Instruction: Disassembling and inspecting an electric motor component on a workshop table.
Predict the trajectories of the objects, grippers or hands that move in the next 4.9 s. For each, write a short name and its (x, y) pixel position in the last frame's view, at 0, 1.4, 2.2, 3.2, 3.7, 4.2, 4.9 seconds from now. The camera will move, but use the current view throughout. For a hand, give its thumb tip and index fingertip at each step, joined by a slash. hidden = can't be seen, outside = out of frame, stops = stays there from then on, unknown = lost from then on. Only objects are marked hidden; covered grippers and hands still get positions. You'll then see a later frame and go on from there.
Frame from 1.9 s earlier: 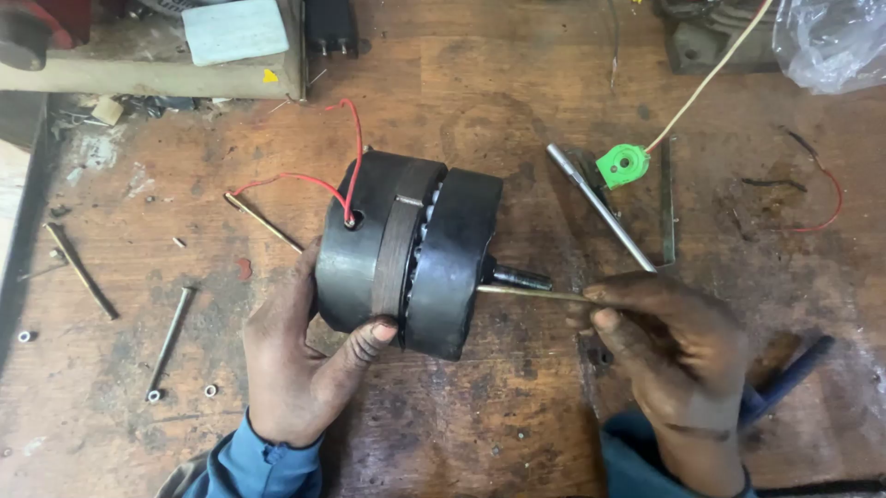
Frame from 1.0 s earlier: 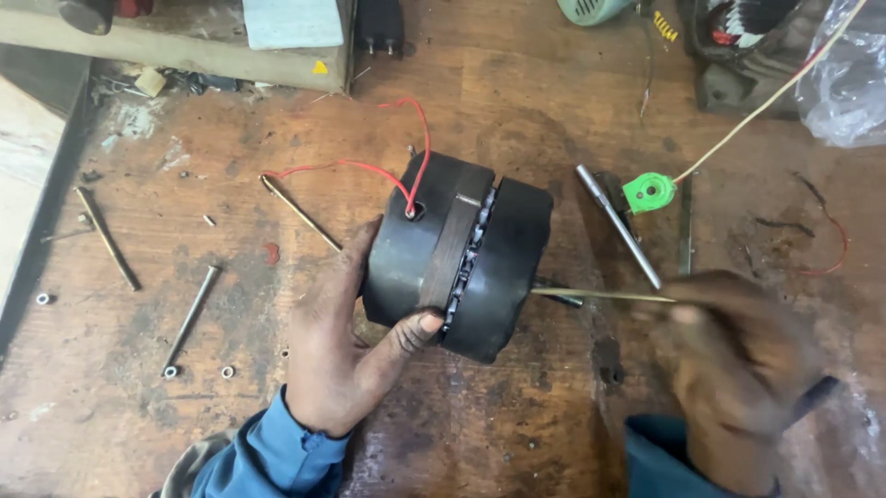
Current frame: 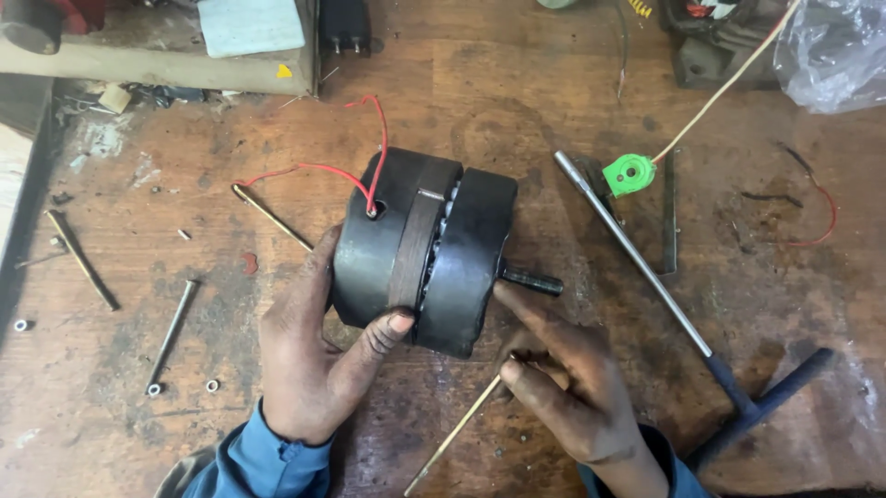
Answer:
black electric motor with red wires: (424, 252) (417, 258) (417, 258) (411, 263) (412, 263) (411, 268) (412, 270)
long brass bolt: (454, 433) (557, 370) (581, 329) (564, 331) (533, 320) (534, 327) (516, 324)
left hand: (414, 320)/(346, 224) (404, 319)/(341, 234) (403, 318)/(337, 234) (401, 323)/(333, 236) (401, 323)/(334, 236) (404, 336)/(332, 243) (406, 346)/(331, 253)
right hand: (503, 361)/(501, 284) (639, 359)/(626, 321) (661, 371)/(655, 335) (611, 370)/(616, 329) (573, 348)/(570, 313) (571, 324)/(568, 267) (520, 336)/(530, 319)

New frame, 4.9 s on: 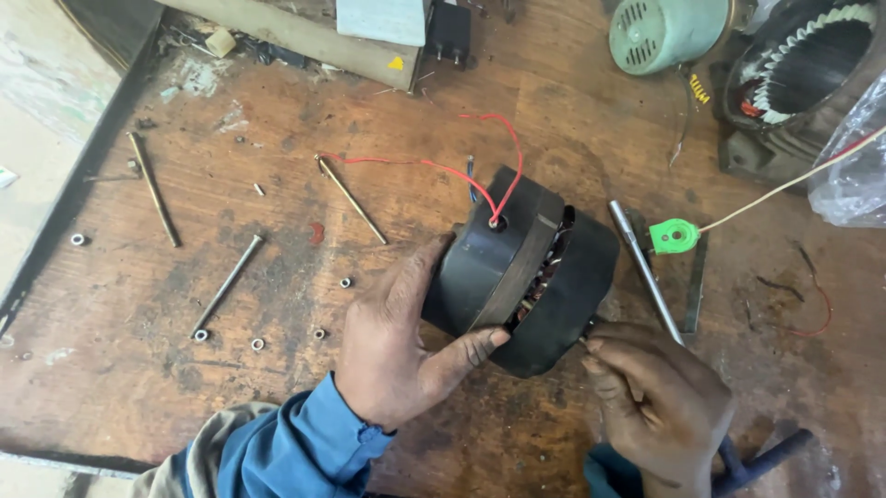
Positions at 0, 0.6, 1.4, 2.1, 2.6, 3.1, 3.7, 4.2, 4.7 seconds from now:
black electric motor with red wires: (523, 271) (555, 275) (588, 266) (586, 281) (604, 278) (629, 281) (612, 283) (567, 263) (566, 241)
left hand: (501, 338)/(446, 237) (540, 369)/(502, 249) (550, 364)/(595, 312) (566, 381)/(592, 353) (533, 334)/(511, 194) (543, 346)/(555, 221) (538, 354)/(554, 242) (501, 316)/(508, 199) (483, 274)/(497, 203)
right hand: (586, 353)/(600, 340) (659, 324)/(656, 308) (673, 322)/(671, 292) (672, 312)/(678, 280) (677, 302)/(676, 287) (642, 329)/(641, 317) (667, 303)/(662, 286) (682, 303)/(671, 283) (675, 307)/(670, 289)

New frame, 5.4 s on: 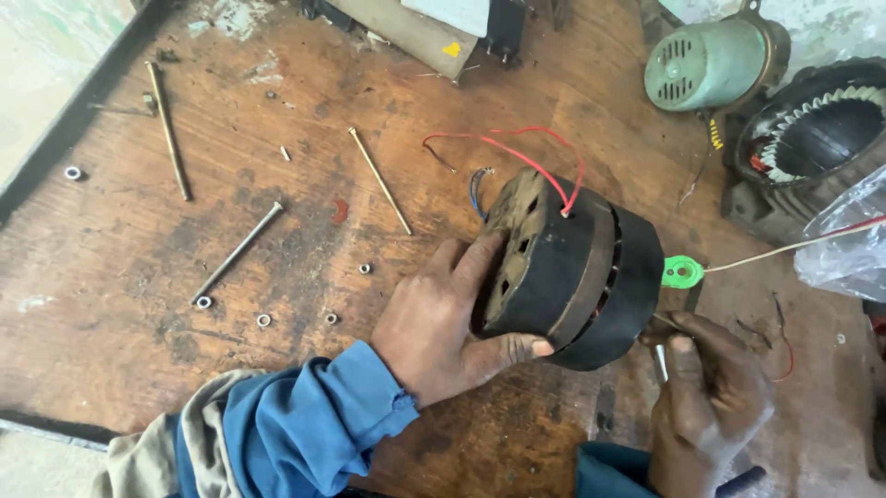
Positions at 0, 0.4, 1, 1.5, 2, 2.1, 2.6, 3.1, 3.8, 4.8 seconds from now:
black electric motor with red wires: (570, 270) (573, 272) (566, 256) (566, 253) (577, 257) (580, 259) (581, 260) (575, 260) (588, 276) (587, 267)
long brass bolt: (666, 321) (676, 326) (677, 277) (672, 267) (691, 273) (708, 285) (655, 322) (605, 355) stops
left hand: (544, 354)/(498, 229) (543, 355)/(494, 230) (494, 263)/(499, 219) (503, 260)/(494, 222) (506, 259)/(499, 221) (507, 260)/(502, 221) (508, 262)/(510, 217) (499, 265)/(504, 227) (497, 373)/(626, 246) (496, 336)/(599, 208)
right hand: (680, 341)/(678, 326) (669, 358)/(717, 280) (672, 295)/(677, 229) (685, 285)/(678, 230) (719, 284)/(704, 274) (750, 307)/(733, 290) (640, 329)/(673, 277) (593, 311)/(620, 260) (596, 314)/(615, 266) (595, 307)/(623, 253)

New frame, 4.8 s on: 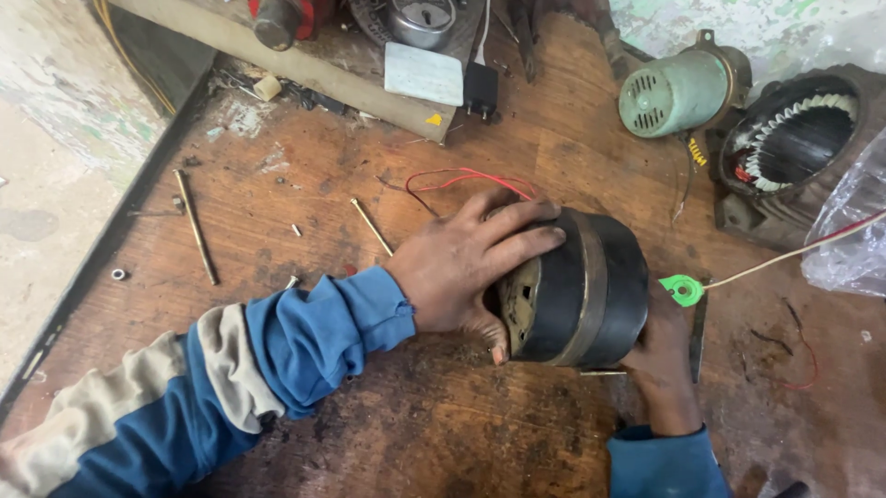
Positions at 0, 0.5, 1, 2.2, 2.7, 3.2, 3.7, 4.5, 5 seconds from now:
black electric motor with red wires: (570, 288) (550, 286) (559, 284) (546, 287) (541, 283) (530, 278) stops
left hand: (488, 360)/(560, 234) (473, 316)/(481, 261) (493, 288)/(488, 254) (503, 320)/(474, 254) (486, 393)/(476, 247) (508, 370)/(481, 247) (519, 349)/(477, 250) (513, 361)/(483, 247) (524, 344)/(476, 250)
right hand: (591, 325)/(610, 271) (583, 327)/(599, 290) (587, 326)/(605, 280) (573, 329)/(586, 289) (592, 296)/(614, 199) (538, 271)/(553, 202) (539, 295)/(559, 197) (550, 248)/(555, 197) (557, 238)/(557, 197)

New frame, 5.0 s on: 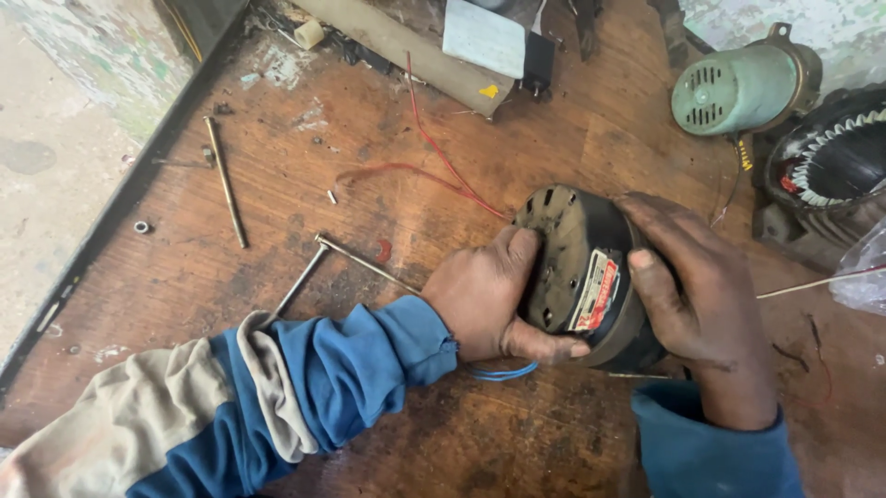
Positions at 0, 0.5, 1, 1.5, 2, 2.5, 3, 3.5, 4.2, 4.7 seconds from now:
black electric motor with red wires: (588, 279) (584, 285) (603, 295) (625, 280) (620, 268) (617, 290) (610, 285) (602, 277) (598, 276) (604, 281)
long brass bolt: (640, 375) (640, 375) (640, 375) (640, 375) (640, 375) (649, 361) (684, 377) (681, 374) (722, 365) (676, 352)
left hand: (576, 356)/(525, 247) (580, 368)/(525, 253) (525, 344)/(545, 227) (584, 371)/(558, 210) (576, 359)/(552, 201) (555, 372)/(564, 217) (544, 367)/(554, 216) (536, 361)/(548, 210) (537, 362)/(546, 210) (538, 369)/(547, 213)
right hand: (630, 249)/(630, 202) (630, 255)/(625, 206) (747, 325)/(699, 240) (697, 340)/(735, 281) (676, 421)/(683, 372) (679, 402)/(684, 376) (708, 441)/(724, 417) (700, 446)/(709, 415) (730, 395)/(760, 337) (802, 432)/(854, 329)

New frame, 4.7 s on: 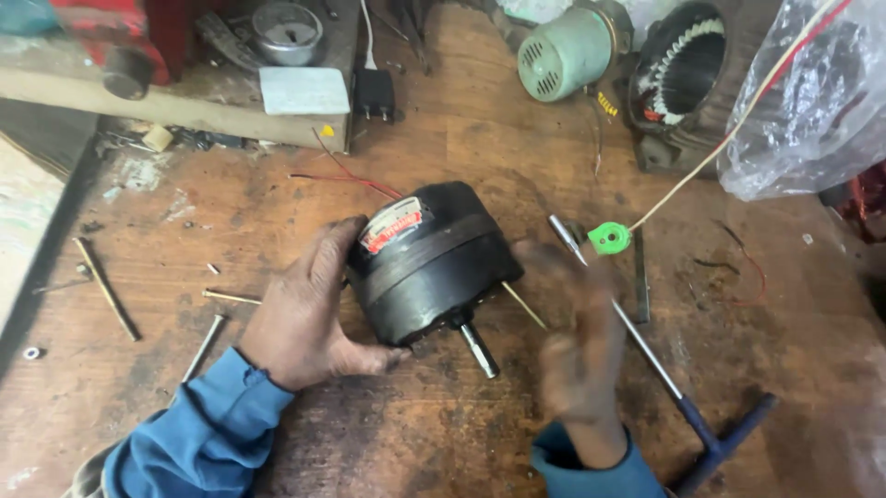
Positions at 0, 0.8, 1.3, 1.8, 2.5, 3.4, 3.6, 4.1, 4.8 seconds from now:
black electric motor with red wires: (433, 263) (431, 278) (429, 284) (461, 324) (469, 349) (461, 306) (447, 294) (431, 290) (420, 291)
long brass bolt: (525, 306) (510, 307) (500, 312) hidden hidden (535, 376) (525, 361) (488, 367) (477, 358)
left hand: (401, 361)/(360, 222) (458, 309)/(415, 196) (429, 257)/(409, 205) (462, 337)/(460, 277) (473, 414)/(485, 353) (435, 322)/(428, 254) (453, 354)/(416, 233) (419, 276)/(412, 227) (418, 251)/(423, 220)
right hand: (575, 333)/(598, 231) (529, 333)/(558, 232) (528, 313)/(539, 205) (555, 363)/(569, 281) (557, 434)/(553, 413) (534, 383)/(546, 370) (518, 370)/(535, 350) (469, 396)/(495, 352) (474, 325)/(487, 244)

